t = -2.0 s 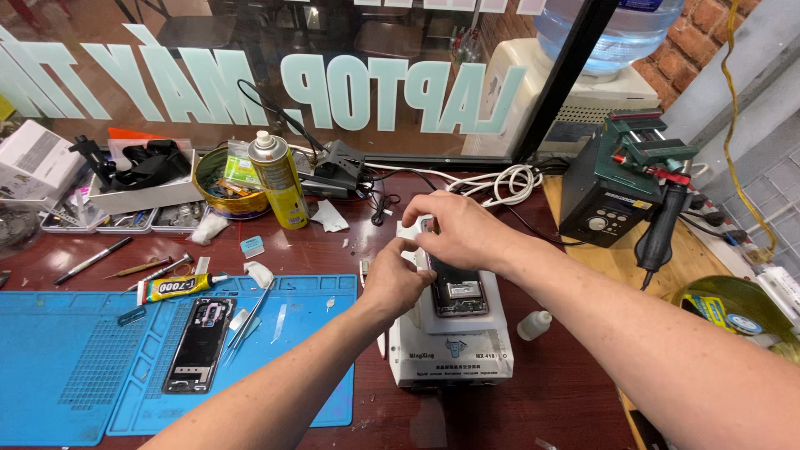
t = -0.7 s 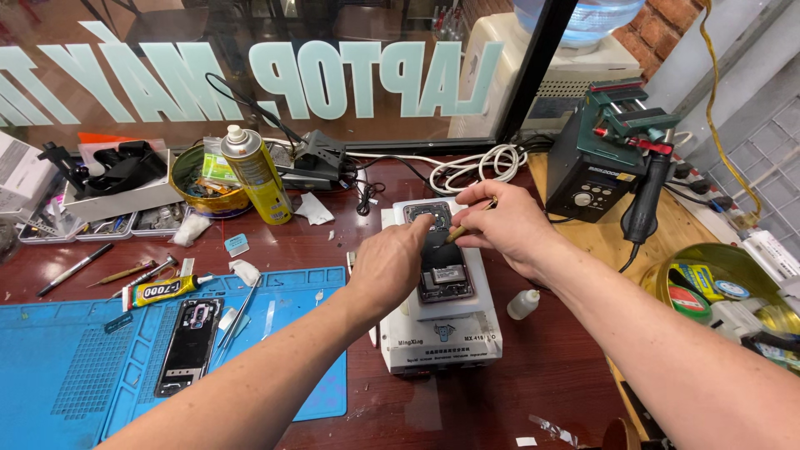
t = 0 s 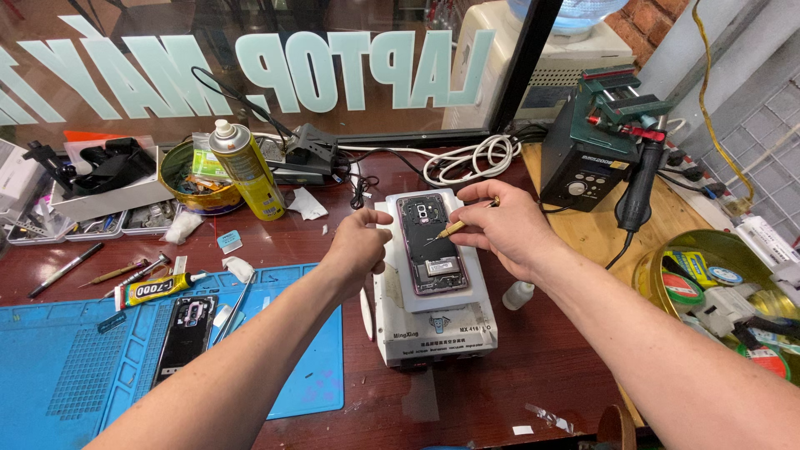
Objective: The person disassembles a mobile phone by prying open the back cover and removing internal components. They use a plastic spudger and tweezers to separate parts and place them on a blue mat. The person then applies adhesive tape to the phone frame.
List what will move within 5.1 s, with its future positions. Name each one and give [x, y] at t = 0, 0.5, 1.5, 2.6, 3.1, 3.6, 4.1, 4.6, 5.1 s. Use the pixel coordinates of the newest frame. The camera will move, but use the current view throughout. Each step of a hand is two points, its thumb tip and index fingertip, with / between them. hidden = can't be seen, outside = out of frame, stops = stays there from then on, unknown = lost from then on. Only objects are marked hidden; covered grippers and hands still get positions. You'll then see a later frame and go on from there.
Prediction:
thin brass-handled pry tool: [460, 224] [436, 219] [430, 220] [407, 232] [419, 221] [471, 229] [474, 240] stops
left hand: [388, 235]/[391, 223] [391, 253]/[388, 244] [402, 241]/[398, 251] [407, 251]/[404, 239] [404, 245]/[403, 239] [406, 244]/[410, 234] [407, 247]/[413, 226] [363, 227]/[359, 219] [375, 244]/[374, 227]
right hand: [458, 211]/[459, 198] [431, 211]/[429, 194] [426, 209]/[423, 193] [405, 212]/[392, 205] [419, 206]/[410, 199] [463, 219]/[460, 209] [469, 230]/[466, 220] [466, 230]/[462, 221] [474, 226]/[469, 218]

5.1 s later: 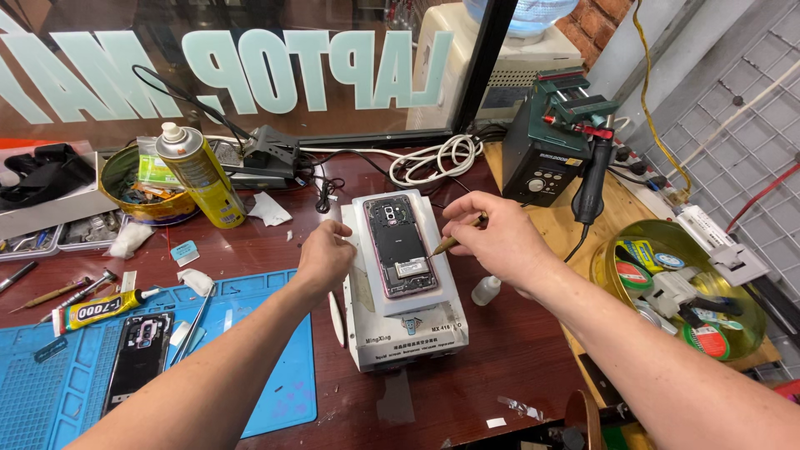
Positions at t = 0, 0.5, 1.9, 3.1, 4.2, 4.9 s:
thin brass-handled pry tool: [451, 241] [454, 239] [437, 246] hidden hidden [438, 267]
left hand: [349, 249]/[347, 232] [345, 258]/[349, 229] [353, 251]/[354, 236] [422, 298]/[410, 282] [422, 297]/[413, 270] [415, 298]/[403, 281]
right hand: [449, 228]/[444, 219] [456, 226]/[453, 216] [443, 230]/[437, 215] [433, 250]/[441, 243] [434, 263]/[417, 251] [439, 255]/[432, 238]

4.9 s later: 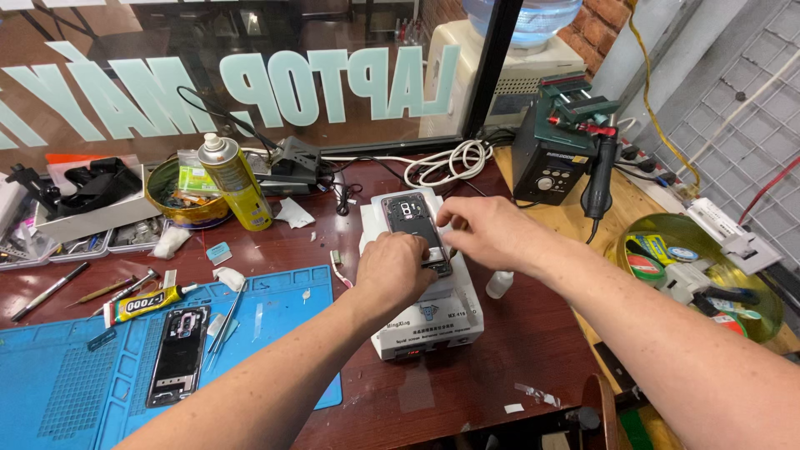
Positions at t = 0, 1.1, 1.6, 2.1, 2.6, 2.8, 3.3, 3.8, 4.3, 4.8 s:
thin brass-handled pry tool: [452, 250] [484, 239] [493, 234] [500, 237] [478, 239] [475, 240] [474, 246] [472, 244] [455, 251] [456, 250]
left hand: [433, 279]/[421, 265] [440, 266]/[447, 256] [449, 260]/[453, 247] [448, 270]/[451, 268] [379, 207]/[375, 200] [335, 234]/[325, 170] [414, 258]/[410, 236] [444, 271]/[449, 252] [443, 273]/[437, 263] [442, 273]/[435, 263]
right hand: [454, 239]/[446, 224] [487, 229]/[473, 218] [494, 221]/[484, 212] [500, 225]/[491, 216] [482, 226]/[475, 215] [475, 230]/[472, 221] [476, 233]/[471, 222] [477, 240]/[460, 227] [449, 229]/[440, 219] [461, 233]/[447, 223]

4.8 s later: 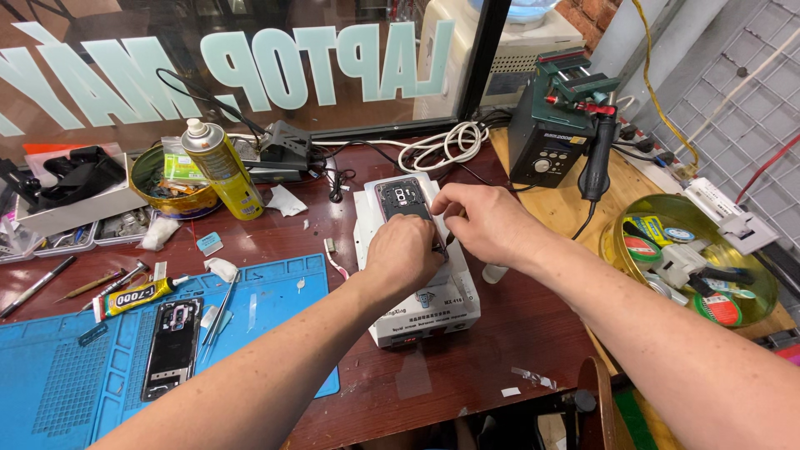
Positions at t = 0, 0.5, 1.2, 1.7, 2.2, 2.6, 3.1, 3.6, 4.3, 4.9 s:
thin brass-handled pry tool: [450, 238] [449, 238] [472, 224] [495, 229] [500, 228] [498, 227] [501, 225] [473, 233] [453, 237] hidden
left hand: [436, 260]/[428, 251] [435, 259]/[428, 248] [432, 248]/[451, 218] [450, 255]/[462, 242] [445, 258]/[455, 242] [446, 258]/[457, 240] [450, 261]/[459, 244] [412, 214]/[424, 208] [418, 272]/[415, 239] [417, 272]/[413, 241]
right hand: [455, 220]/[440, 209] [449, 222]/[437, 208] [477, 212]/[463, 202] [491, 218]/[486, 209] [497, 215]/[493, 207] [494, 214]/[490, 206] [505, 209]/[496, 202] [473, 220]/[467, 208] [455, 228]/[447, 215] [429, 221]/[431, 214]

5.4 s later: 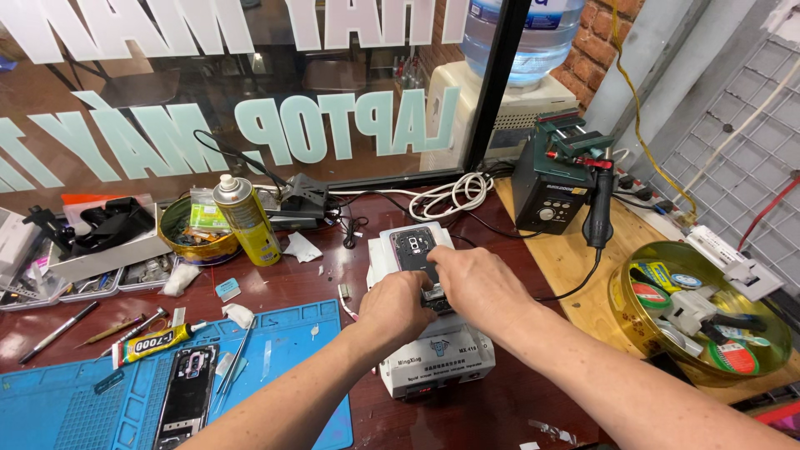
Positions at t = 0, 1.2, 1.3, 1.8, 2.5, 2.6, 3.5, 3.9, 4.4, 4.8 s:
thin brass-handled pry tool: hidden hidden hidden hidden [447, 284] [452, 286] [458, 280] [488, 272] [486, 273] [491, 278]
left hand: [432, 319]/[428, 286] [431, 320]/[428, 287] [431, 321]/[427, 289] [430, 321]/[427, 292] [431, 317]/[431, 286] [429, 317]/[430, 285] [438, 297]/[443, 255] [450, 298]/[472, 251] [419, 270]/[416, 231] [379, 277]/[366, 249]
right hand: [442, 265]/[434, 259] [432, 264]/[429, 255] [444, 261]/[454, 262] [439, 266]/[446, 264] [444, 276]/[431, 265] [448, 270]/[436, 267] [467, 269]/[449, 261] [495, 260]/[484, 250] [495, 264]/[481, 250] [498, 269]/[486, 259]

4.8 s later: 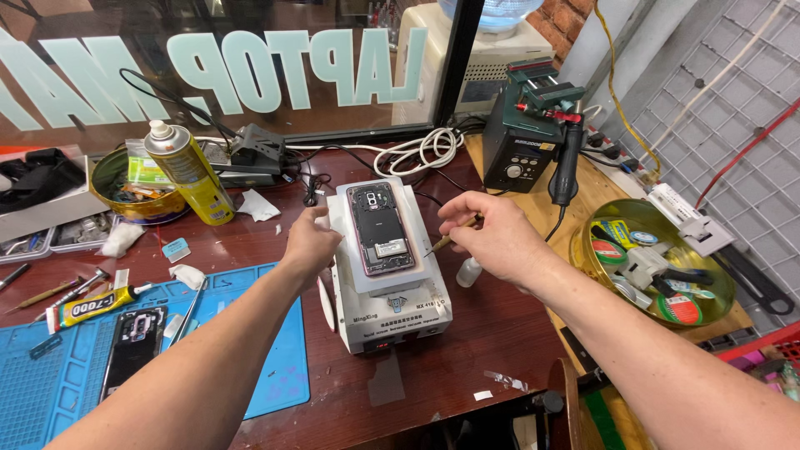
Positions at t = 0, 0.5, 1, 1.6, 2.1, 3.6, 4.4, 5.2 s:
thin brass-handled pry tool: [448, 239] [435, 234] [409, 246] hidden hidden hidden [391, 251] [421, 246]
left hand: [338, 240]/[325, 211] [317, 241]/[322, 227] [355, 264]/[351, 262] [369, 270]/[347, 250] [386, 288]/[356, 246] [390, 289]/[359, 240] [362, 268]/[363, 237] [383, 267]/[403, 213]
right hand: [454, 229]/[443, 219] [437, 223]/[427, 214] [402, 241]/[395, 227] [390, 241]/[388, 233] [386, 256]/[361, 245] [373, 242]/[356, 239] [400, 244]/[366, 234] [423, 228]/[407, 224]

